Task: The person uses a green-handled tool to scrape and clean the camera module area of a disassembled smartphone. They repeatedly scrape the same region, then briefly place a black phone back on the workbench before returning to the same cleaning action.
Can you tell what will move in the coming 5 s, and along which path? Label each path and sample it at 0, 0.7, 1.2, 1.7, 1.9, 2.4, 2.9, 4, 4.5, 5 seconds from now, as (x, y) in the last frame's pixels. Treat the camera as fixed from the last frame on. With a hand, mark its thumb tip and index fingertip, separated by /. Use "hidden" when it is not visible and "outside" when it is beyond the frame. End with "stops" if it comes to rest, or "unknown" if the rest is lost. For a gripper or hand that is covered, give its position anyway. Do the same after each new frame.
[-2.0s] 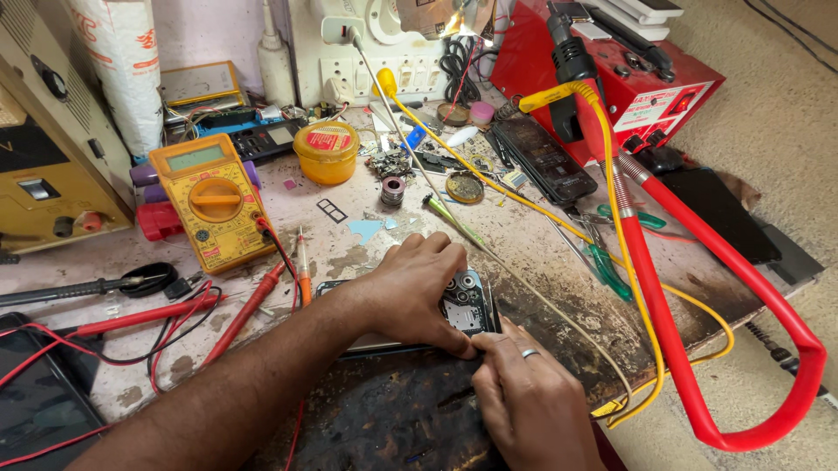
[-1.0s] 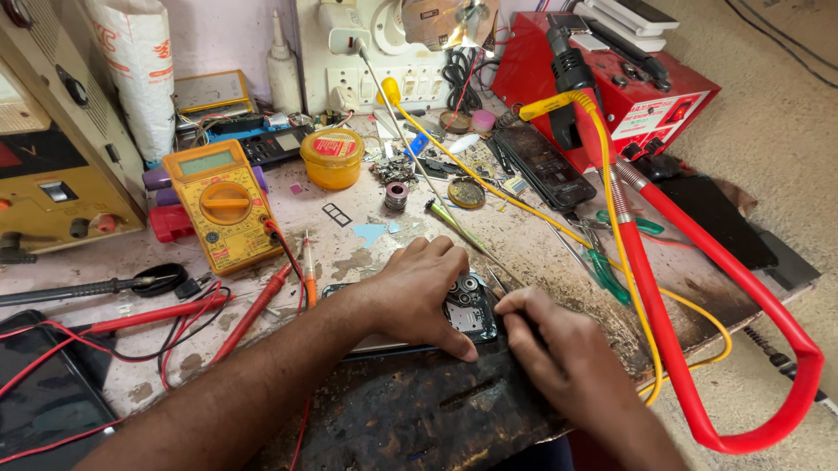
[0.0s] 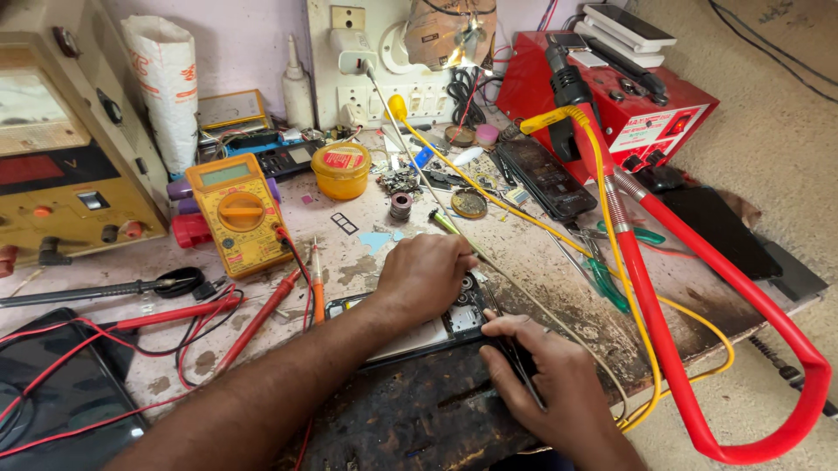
disassembled smartphone with white battery: (407, 324) (407, 324) (411, 311) stops
metal tweezers: (516, 358) (523, 351) (536, 353) (526, 352) (526, 350) (527, 345) (542, 308) (504, 364) stops
left hand: (477, 256)/(465, 265) (460, 308)/(420, 267) (442, 368)/(455, 284) (443, 367)/(460, 283) (446, 366)/(463, 267) (444, 368)/(463, 280) (468, 313)/(458, 286) (455, 284)/(459, 269) (461, 276)/(462, 277) (435, 247)/(435, 242)
right hand: (491, 356)/(494, 330) (502, 342)/(500, 325) (522, 360)/(506, 340) (520, 371)/(505, 346) (512, 360)/(495, 340) (503, 340)/(493, 322) (509, 303)/(492, 293) (477, 377)/(486, 362) stops

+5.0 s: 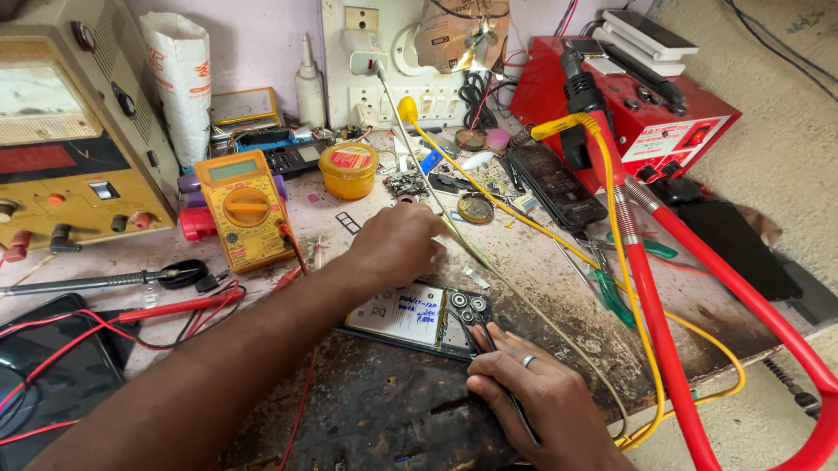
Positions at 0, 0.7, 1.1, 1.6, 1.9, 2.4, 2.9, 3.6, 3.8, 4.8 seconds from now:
disassembled smartphone with white battery: (407, 314) (411, 312) (412, 313) (412, 314) (414, 313) (410, 314) (413, 313) (413, 314) (418, 316) (430, 305)
metal tweezers: (503, 379) (545, 376) (557, 328) (555, 324) (534, 276) (548, 326) (545, 323) (552, 322) (558, 317) (530, 374)
left hand: (439, 252)/(440, 247) (463, 301)/(466, 299) (462, 298)/(470, 294) (442, 286)/(469, 259) (439, 285)/(465, 242) (436, 286)/(465, 245) (436, 285)/(462, 240) (443, 377)/(439, 292) (434, 380)/(456, 298) (458, 371)/(421, 216)
right hand: (476, 382)/(482, 369) (524, 365)/(523, 334) (534, 333)/(533, 314) (527, 325)/(528, 310) (511, 281)/(513, 264) (520, 323)/(521, 317) (517, 321)/(517, 316) (523, 318)/(527, 310) (536, 313)/(538, 304) (531, 394)/(517, 363)

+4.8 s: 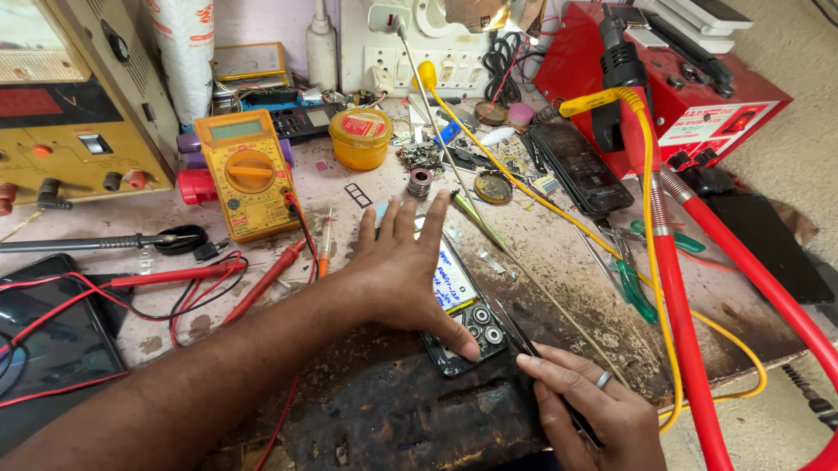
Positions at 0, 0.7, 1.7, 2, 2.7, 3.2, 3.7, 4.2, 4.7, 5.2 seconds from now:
disassembled smartphone with white battery: (441, 288) (441, 287) (434, 293) (435, 296) (424, 314) (421, 329) (423, 330) stops
metal tweezers: (543, 366) (555, 357) (467, 264) (470, 256) (482, 282) (481, 291) (490, 288) (480, 290) (484, 292) (491, 282)
left hand: (468, 359)/(437, 192) (466, 359)/(433, 208) (417, 272)/(402, 231) (414, 266)/(409, 222) (412, 277)/(425, 233) (417, 288)/(437, 247) stops
right hand: (543, 387)/(531, 354) (549, 362)/(550, 336) (457, 269)/(446, 245) (469, 269)/(457, 247) (479, 302)/(465, 278) (481, 321)/(470, 303) (491, 314)/(478, 299) (494, 322)/(471, 297) (488, 323)/(471, 297) (479, 302)/(473, 293)

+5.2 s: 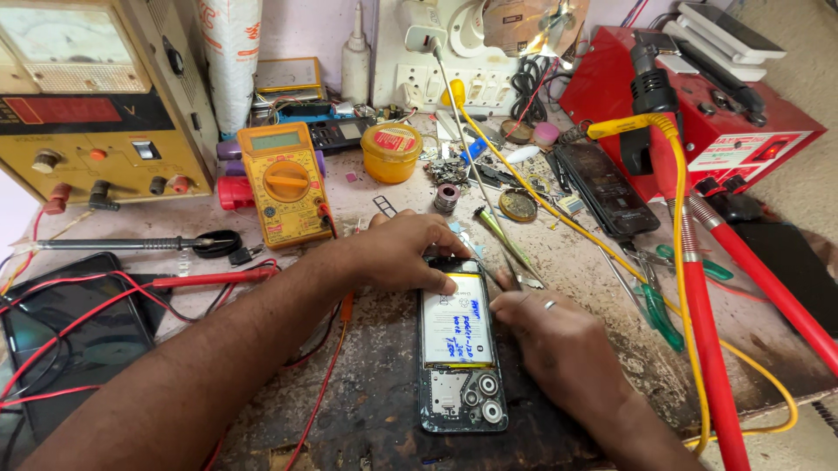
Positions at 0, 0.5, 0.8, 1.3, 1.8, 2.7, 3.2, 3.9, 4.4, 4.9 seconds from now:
disassembled smartphone with white battery: (458, 340) (456, 338) (452, 335) (455, 334) (461, 336) (451, 300) (440, 301) (435, 299) (443, 330) (444, 328)
metal tweezers: (524, 294) (550, 292) (536, 309) (546, 306) (570, 299) (588, 353) (566, 324) (559, 322) stops
green-handled screwdriver: (503, 238) (503, 238) (503, 238) (503, 238) (503, 238) (503, 238) (503, 238) (541, 201) (561, 260) (536, 242)
left hand: (450, 298)/(465, 259) (448, 296)/(465, 260) (448, 284)/(459, 255) (450, 285)/(446, 233) (424, 168)/(426, 162) (464, 371)/(464, 282) (478, 354)/(462, 274) (473, 348)/(454, 250) (476, 381)/(451, 302) (475, 387)/(447, 308)
right hand: (509, 314)/(504, 305) (531, 286)/(519, 286) (515, 302)/(507, 295) (527, 293)/(518, 285) (546, 293)/(548, 272) (550, 340)/(558, 332) (529, 339)/(552, 296) (548, 220)/(546, 193) (538, 280)/(546, 275) (514, 265)/(517, 257)

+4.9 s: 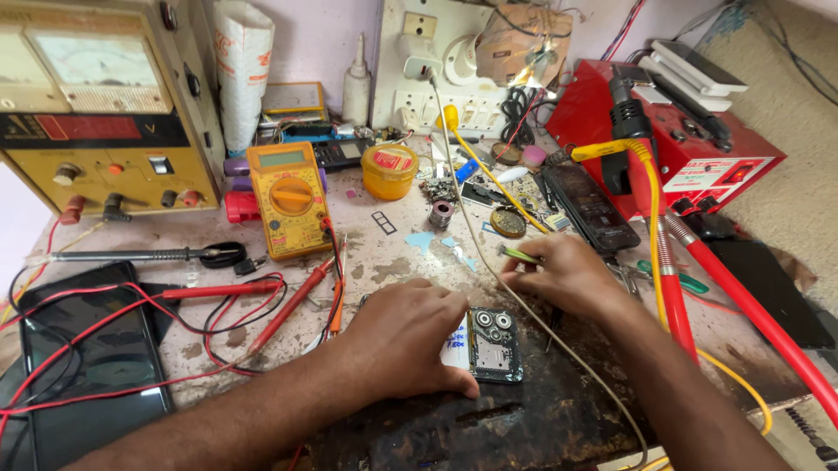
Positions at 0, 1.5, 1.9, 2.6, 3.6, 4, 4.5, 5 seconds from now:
disassembled smartphone with white battery: (440, 343) (442, 342) (442, 339) (444, 328) (449, 326) (449, 326) (452, 328) (448, 323)
green-handled screwdriver: (526, 258) (508, 260) (555, 277) (533, 275) (551, 315) (529, 321) (556, 288) (515, 313)
beige charging cable: (500, 279) (501, 252) (492, 282) (492, 282) (410, 302) (365, 220) (365, 254) (289, 237)
left hand: (472, 400)/(443, 323) (476, 393)/(443, 319) (482, 389)/(452, 315) (480, 380)/(450, 312) (407, 259)/(381, 190) (356, 236)/(388, 187) (477, 375)/(442, 267) (363, 335)/(364, 247)
right hand: (506, 281)/(508, 273) (487, 265)/(492, 242) (528, 303)/(537, 287) (508, 287)/(527, 285) (510, 318)/(512, 314) (485, 350)/(499, 299) (532, 290)/(525, 268) (482, 334)/(497, 293)

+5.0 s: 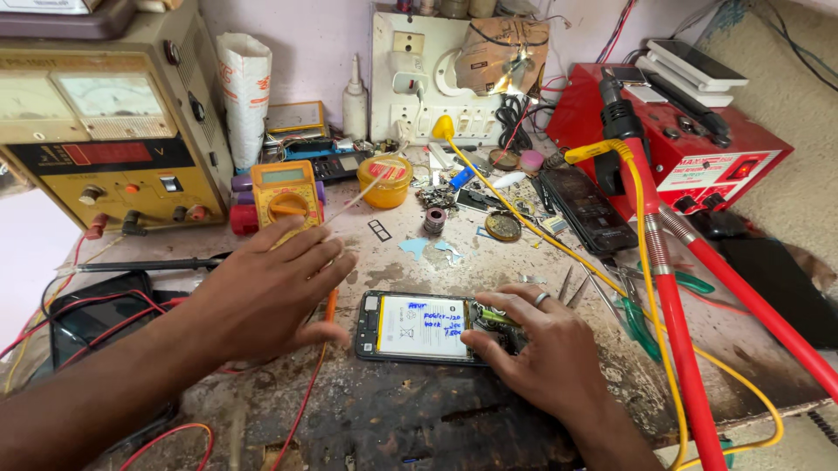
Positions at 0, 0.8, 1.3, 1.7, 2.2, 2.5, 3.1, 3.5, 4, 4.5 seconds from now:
green-handled screwdriver: (500, 319) (537, 254) (533, 255) (530, 260) (527, 257) (519, 255) (523, 254) (536, 246) (515, 252) (513, 254)
beige charging cable: (281, 249) (311, 245) stops
left hand: (351, 342)/(353, 256) (473, 373)/(464, 283) (469, 368)/(453, 257) (472, 371)/(446, 247) (469, 364)/(448, 244) (470, 360)/(444, 247) (468, 361)/(443, 253) stops
right hand: (470, 340)/(485, 299) (526, 264)/(561, 216) (515, 272)/(552, 224) (504, 280)/(550, 229) (515, 273)/(551, 228) (513, 268)/(538, 224) (511, 269)/(547, 218) (525, 264)/(565, 217) (503, 274)/(535, 223) (500, 277)/(532, 226)

